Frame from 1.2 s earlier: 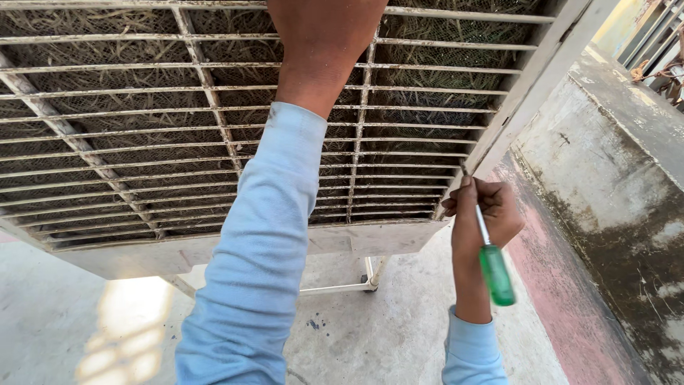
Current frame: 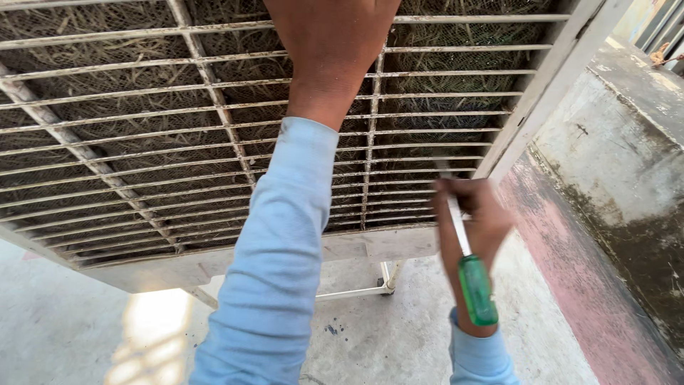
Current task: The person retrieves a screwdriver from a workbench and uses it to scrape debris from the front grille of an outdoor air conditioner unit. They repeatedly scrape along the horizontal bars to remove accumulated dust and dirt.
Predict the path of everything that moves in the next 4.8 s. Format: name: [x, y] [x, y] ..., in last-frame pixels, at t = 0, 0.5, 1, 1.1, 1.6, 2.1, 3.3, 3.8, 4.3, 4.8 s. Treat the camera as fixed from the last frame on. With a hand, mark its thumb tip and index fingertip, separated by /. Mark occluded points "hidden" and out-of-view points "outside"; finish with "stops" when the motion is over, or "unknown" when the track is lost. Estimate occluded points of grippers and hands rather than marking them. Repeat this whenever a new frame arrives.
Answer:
green-handled screwdriver: [466, 249] [465, 238] [509, 228] [491, 240] [442, 257] [508, 242] [436, 267] [484, 264] [525, 232] [441, 261]
right hand: [443, 181]/[449, 186] [453, 175]/[460, 181] [492, 162]/[491, 175] [469, 176]/[470, 186] [417, 200]/[420, 207] [470, 182]/[472, 198] [407, 206]/[408, 210] [471, 203]/[467, 211] [477, 184]/[471, 190] [411, 213]/[410, 216]

